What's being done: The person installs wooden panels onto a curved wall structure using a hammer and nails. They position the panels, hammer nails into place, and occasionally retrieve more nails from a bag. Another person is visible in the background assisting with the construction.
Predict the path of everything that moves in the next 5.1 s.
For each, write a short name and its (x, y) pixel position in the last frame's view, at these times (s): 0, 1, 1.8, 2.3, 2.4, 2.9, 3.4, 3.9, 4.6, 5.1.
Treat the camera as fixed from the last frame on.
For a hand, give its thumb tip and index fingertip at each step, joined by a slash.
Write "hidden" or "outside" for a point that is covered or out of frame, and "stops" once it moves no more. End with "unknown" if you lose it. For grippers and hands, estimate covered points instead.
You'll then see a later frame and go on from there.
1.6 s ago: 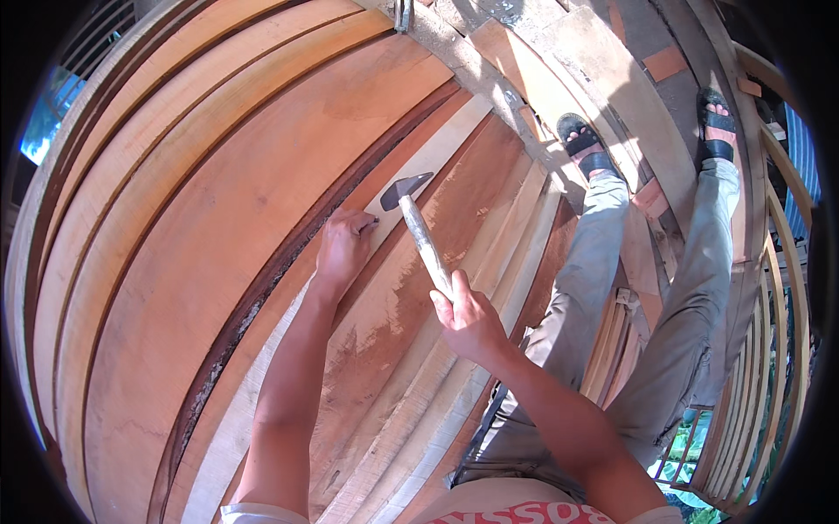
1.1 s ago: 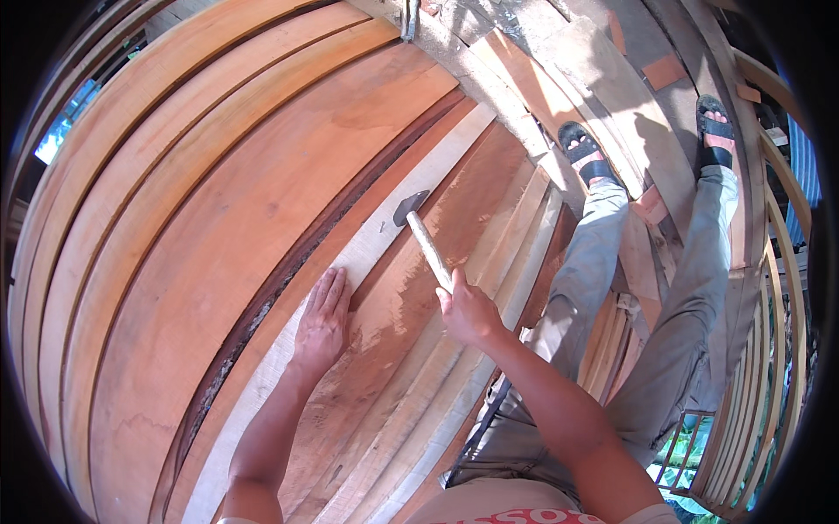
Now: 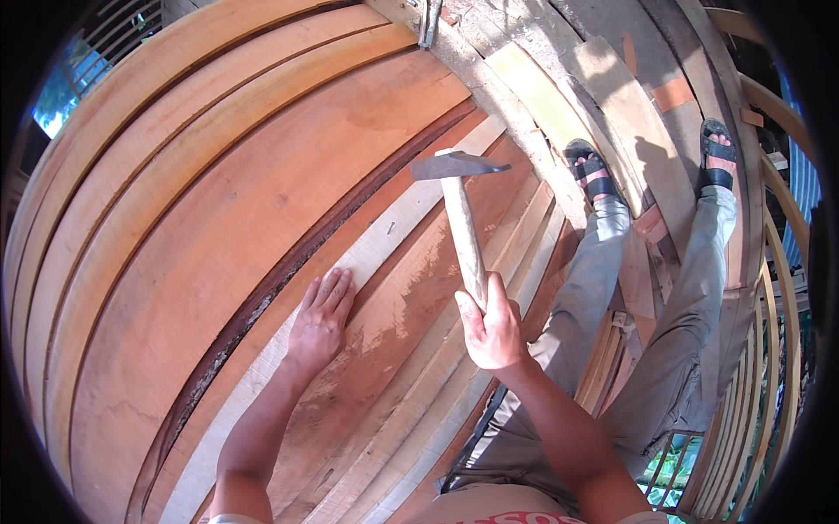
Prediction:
hammer with wooden handle: (460, 220) (582, 137) (490, 194) (689, 171) (556, 225) (426, 257) (463, 234) (553, 196) (450, 265) (721, 289)
right hand: (459, 295)/(478, 287) (490, 262)/(508, 257) (474, 279)/(493, 273) (522, 239)/(532, 239) (458, 281)/(470, 277) (435, 317)/(449, 305) (454, 304)/(472, 298) (467, 288)/(487, 285) (470, 322)/(486, 314) (708, 318)/(706, 322)

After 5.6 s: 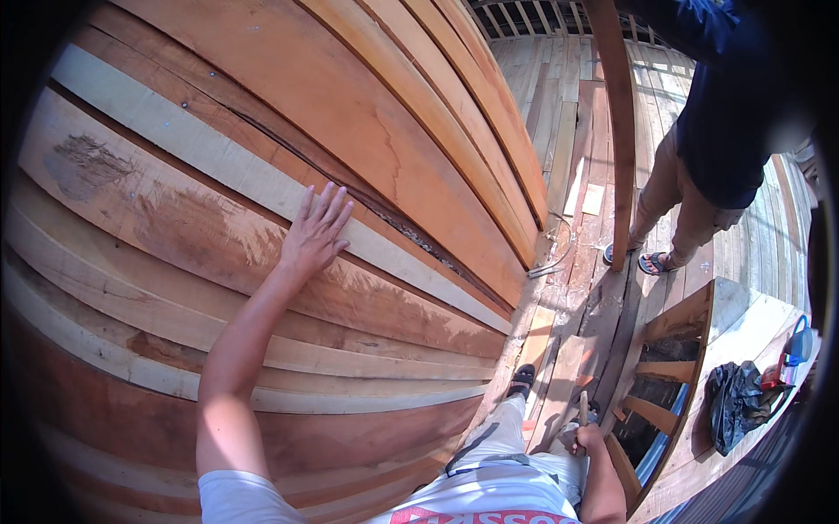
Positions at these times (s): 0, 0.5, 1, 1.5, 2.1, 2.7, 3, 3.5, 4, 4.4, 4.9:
hammer with wooden handle: (583, 409) (592, 413) (599, 419) (593, 407) (589, 399) (602, 417) (601, 412) (586, 431) (597, 417) (571, 435) (573, 448)
left hand: (349, 241)/(350, 199) (346, 242)/(346, 203) (342, 226)/(344, 216) (363, 199)/(361, 175) (362, 199)/(366, 170) (481, 415)/(475, 406) (457, 472)/(451, 468) (324, 445)/(290, 437) (225, 442)/(198, 445) (234, 441)/(204, 441) (242, 436)/(211, 433)
right hand: (575, 431)/(575, 430) (581, 439)/(582, 431) (592, 433)/(593, 436) (587, 429)/(592, 418) (583, 423)/(587, 420) (591, 435)/(593, 443) (595, 438)/(595, 443) (580, 454)/(583, 458) (593, 442)/(596, 414) (577, 457)/(582, 451) (582, 466)/(590, 461)

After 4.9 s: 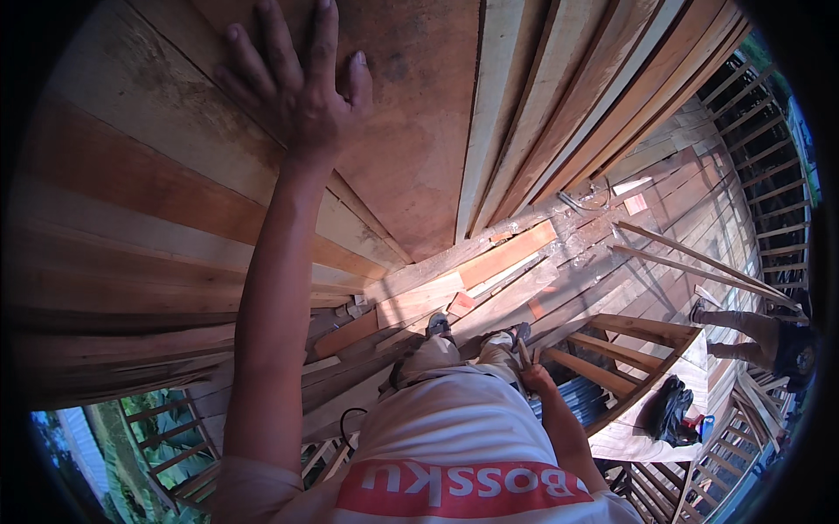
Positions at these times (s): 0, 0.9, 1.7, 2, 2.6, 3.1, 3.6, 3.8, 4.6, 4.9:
hammer with wooden handle: (522, 351) (515, 359) (529, 363) (529, 360) (495, 364) (457, 384) (458, 393) (465, 397) (463, 396) (453, 400)
left hand: (363, 55)/(336, 1) (364, 426)/(358, 424) (376, 422)/(367, 417) (377, 415)/(368, 408) (350, 425)/(345, 419) (274, 372)/(261, 360) (93, 268)/(65, 275) (94, 258)/(69, 269) (107, 254)/(80, 260) (104, 254)/(75, 263)
right hand: (521, 373)/(525, 374) (516, 381)/(523, 382) (527, 383)/(528, 375) (530, 383)/(527, 376) (504, 394)/(506, 392) (462, 409)/(472, 414) (460, 419)/(470, 417) (465, 420)/(477, 415) (455, 419)/(463, 420) (447, 420)/(457, 426)

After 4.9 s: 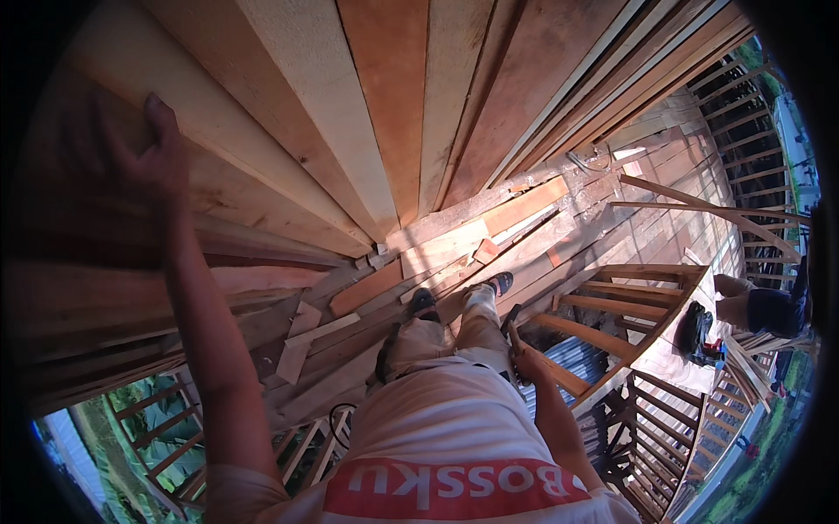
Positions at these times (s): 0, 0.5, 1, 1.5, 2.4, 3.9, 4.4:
hammer with wooden handle: (513, 334) (513, 338) (514, 336) (511, 334) (522, 323) hidden (557, 308)
left hand: (155, 87)/(105, 83) (158, 89)/(108, 84) (158, 91)/(110, 86) (158, 88)/(108, 85) (126, 113)/(83, 109) unknown
right hand: (511, 355)/(518, 362) (509, 358)/(516, 362) (512, 359)/(518, 362) (510, 357)/(515, 363) (511, 345)/(511, 341) (590, 278)/(586, 279) (546, 318)/(544, 319)

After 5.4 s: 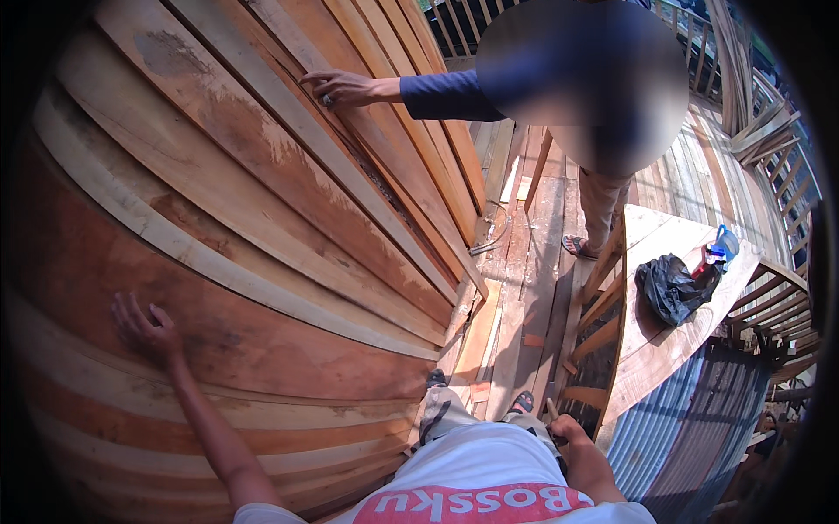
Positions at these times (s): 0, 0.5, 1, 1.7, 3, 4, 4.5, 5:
hammer with wooden handle: (552, 409) (549, 410) (543, 403) (552, 410) (549, 390) (525, 360) (531, 327) (554, 323)
long narrow brown plank: (334, 98) (334, 98) (334, 98) (334, 98) (334, 98) (380, 168) (393, 153) (417, 143)
left hand: (145, 304)/(129, 288) (142, 307)/(124, 289) (141, 310)/(123, 294) (138, 303)/(124, 288) (151, 302)/(136, 288) (390, 208)/(395, 204) (385, 204)/(389, 202) (380, 209)/(386, 205)
right hand: (549, 426)/(555, 428) (544, 431)/(549, 430) (535, 413)/(540, 409) (546, 429)/(552, 428) (546, 408)/(552, 409) (518, 375)/(523, 376) (525, 341)/(532, 346) (550, 339)/(556, 346)

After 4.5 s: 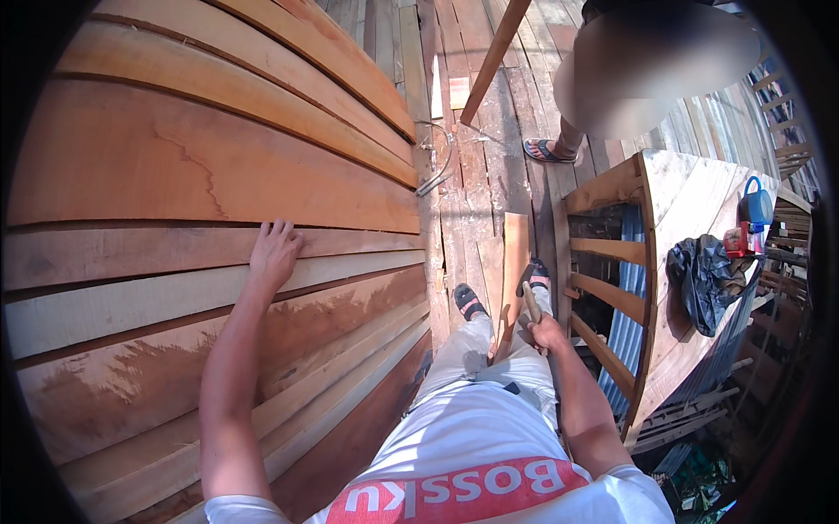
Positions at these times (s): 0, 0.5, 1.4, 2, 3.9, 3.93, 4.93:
hammer with wooden handle: (531, 301) (557, 291) hidden hidden (361, 264) stops
long narrow brown plank: (249, 246) (273, 220) hidden hidden (166, 183) (165, 180) (145, 229)
left hand: (291, 250)/(294, 240) (288, 259)/(294, 247) (150, 271)/(125, 232) (119, 281)/(99, 235) (144, 279)/(136, 243) (145, 278)/(137, 242) (92, 293)/(98, 242)
right hand: (530, 324)/(537, 320) (557, 316)/(564, 316) (481, 244)/(482, 242) (485, 242)/(485, 241) (372, 285)/(381, 293) stops

